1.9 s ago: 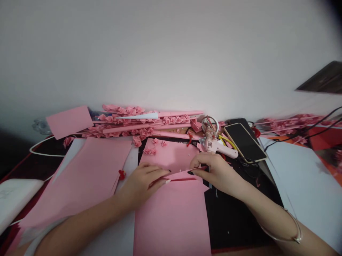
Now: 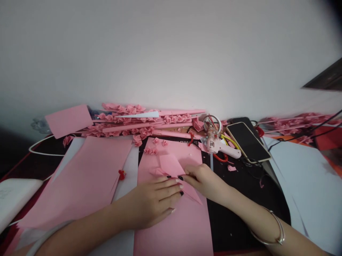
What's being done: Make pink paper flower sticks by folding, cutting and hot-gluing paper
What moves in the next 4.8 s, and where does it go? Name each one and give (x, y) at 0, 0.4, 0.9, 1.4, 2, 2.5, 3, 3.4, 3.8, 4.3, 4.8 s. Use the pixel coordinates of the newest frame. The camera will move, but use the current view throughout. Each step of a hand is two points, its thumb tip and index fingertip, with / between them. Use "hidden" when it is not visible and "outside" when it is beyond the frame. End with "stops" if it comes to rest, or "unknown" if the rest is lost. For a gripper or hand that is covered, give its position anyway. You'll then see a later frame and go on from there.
folded pink paper cone: (174, 173) (172, 172) (175, 174) (173, 173) (175, 174) (174, 173) (175, 174) (177, 172) (178, 172) (180, 171) (181, 171)
left hand: (172, 204)/(184, 197) (173, 206)/(185, 193) (172, 205)/(186, 189) (172, 199)/(180, 183) (172, 198)/(180, 182) (171, 189)/(175, 186) unknown
right hand: (183, 175)/(191, 183) (190, 176)/(192, 174) (194, 184)/(194, 182) (183, 208)/(183, 180) (196, 190)/(195, 172) (190, 174)/(192, 174) (191, 171)/(190, 173) (195, 168)/(191, 171) (195, 169)/(191, 171) (203, 168)/(196, 170) (197, 169)/(196, 174)

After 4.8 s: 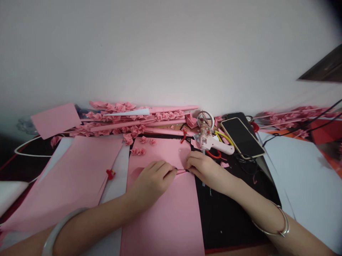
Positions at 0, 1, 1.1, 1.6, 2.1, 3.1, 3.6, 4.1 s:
folded pink paper cone: (171, 169) (170, 171) (170, 171) (167, 172) (167, 171) (166, 173) (165, 175) (163, 176)
left hand: (173, 173)/(176, 172) (174, 177)/(178, 173) (174, 178)/(178, 173) (164, 185)/(177, 174) (166, 184)/(174, 176) (160, 182)/(170, 175) (160, 182)/(168, 177) (152, 184)/(164, 176)
right hand: (188, 166)/(187, 172) (190, 178)/(181, 169) (190, 179)/(180, 170) (190, 181)/(181, 172) (187, 185)/(178, 174) (184, 183)/(174, 173) (184, 185)/(171, 173) (181, 187)/(168, 174)

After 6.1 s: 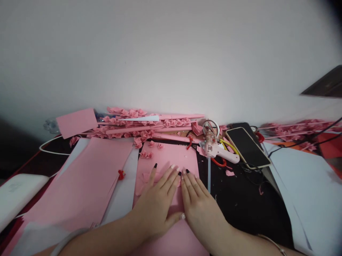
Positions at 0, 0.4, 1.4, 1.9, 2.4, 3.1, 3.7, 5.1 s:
folded pink paper cone: (169, 181) (173, 181) (179, 172) (162, 184) (162, 188) (163, 194) (164, 202) (159, 210)
hot glue gun: (219, 150) (219, 150) (219, 150) (217, 147) (222, 142) (210, 149) stops
pink and white paper scrap: (201, 151) (201, 151) (201, 151) (201, 151) (208, 142) (193, 150) stops
left hand: (184, 213)/(183, 177) (168, 204)/(170, 175) (180, 177)/(176, 186) (173, 169)/(175, 177) unknown
right hand: (186, 197)/(182, 181) (202, 192)/(194, 182) (189, 165)/(192, 170) (221, 155)/(220, 140) (222, 149)/(221, 139) (213, 159)/(211, 146) (192, 176)/(188, 178) (182, 178)/(188, 198)

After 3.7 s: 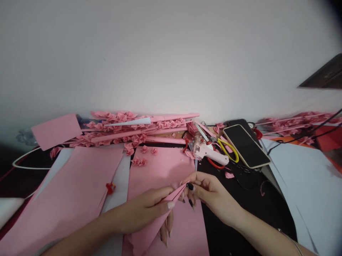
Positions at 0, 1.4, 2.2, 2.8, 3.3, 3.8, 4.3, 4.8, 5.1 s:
folded pink paper cone: (157, 222) (151, 231) (142, 235) (141, 237) (141, 238) (146, 235) (149, 214) (150, 210) (148, 202)
hot glue gun: (207, 151) (207, 151) (207, 151) (207, 151) (207, 151) (207, 151) (206, 151) (220, 142) (205, 156)
pink and white paper scrap: (189, 154) (189, 154) (189, 154) (189, 154) (189, 154) (189, 154) (189, 154) (207, 145) (189, 164)
left hand: (177, 202)/(179, 211) (182, 205)/(176, 236) (180, 212)/(177, 251) (180, 215)/outside (180, 220)/outside (177, 214)/(172, 245) (169, 181)/(170, 192) (168, 183)/(174, 183) (165, 178)/(169, 175)
right hand: (188, 187)/(184, 189) (178, 189)/(185, 212) (177, 200)/(189, 220) (176, 205)/(186, 222) (180, 197)/(188, 216) (187, 193)/(194, 207) (210, 158)/(209, 144) (213, 151)/(214, 142) (203, 167)/(200, 153)

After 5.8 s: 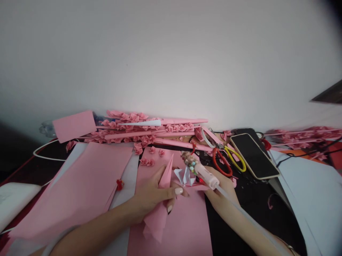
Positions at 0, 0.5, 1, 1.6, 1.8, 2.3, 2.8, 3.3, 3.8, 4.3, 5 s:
folded pink paper cone: (161, 203) (161, 205) (160, 205) (161, 211) (160, 210) (161, 204) (163, 198) stops
hot glue gun: (202, 171) (202, 170) (227, 162) (219, 163) (235, 155) (253, 146) (212, 170) (204, 176) (204, 174) (206, 170) (206, 170)
pink and white paper scrap: (186, 180) (186, 177) (187, 173) (193, 176) (204, 164) (232, 147) (228, 147) stops
left hand: (184, 188)/(181, 172) (184, 188)/(181, 183) (183, 186)/(184, 181) (186, 194)/(192, 182) (184, 189)/(183, 167) (174, 184)/(180, 182) (175, 178)/(175, 179) (173, 179)/(178, 169) stops
right hand: (200, 180)/(196, 170) (201, 179)/(196, 169) (211, 170)/(211, 163) (202, 177)/(201, 174) (215, 167)/(216, 168) (233, 153)/(236, 155) (209, 178)/(214, 189) (200, 186)/(200, 185) (200, 183)/(205, 190) (201, 178)/(211, 195) (202, 178)/(211, 196)

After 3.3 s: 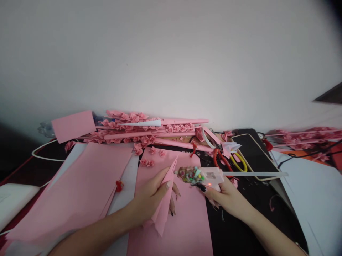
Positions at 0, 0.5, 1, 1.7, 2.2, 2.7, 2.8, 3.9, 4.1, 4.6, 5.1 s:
folded pink paper cone: (163, 199) (163, 201) (163, 202) (163, 202) (163, 202) (165, 209) stops
hot glue gun: (205, 177) (205, 175) (207, 171) (207, 171) (206, 175) (211, 170) (212, 169) (210, 176) (214, 169) stops
right hand: (201, 188)/(201, 187) (201, 184)/(205, 192) (202, 179)/(212, 196) (203, 180)/(212, 198) (203, 185)/(209, 196) (206, 177)/(210, 191) (206, 177)/(210, 190) (207, 185)/(206, 193) (209, 177)/(212, 190) stops

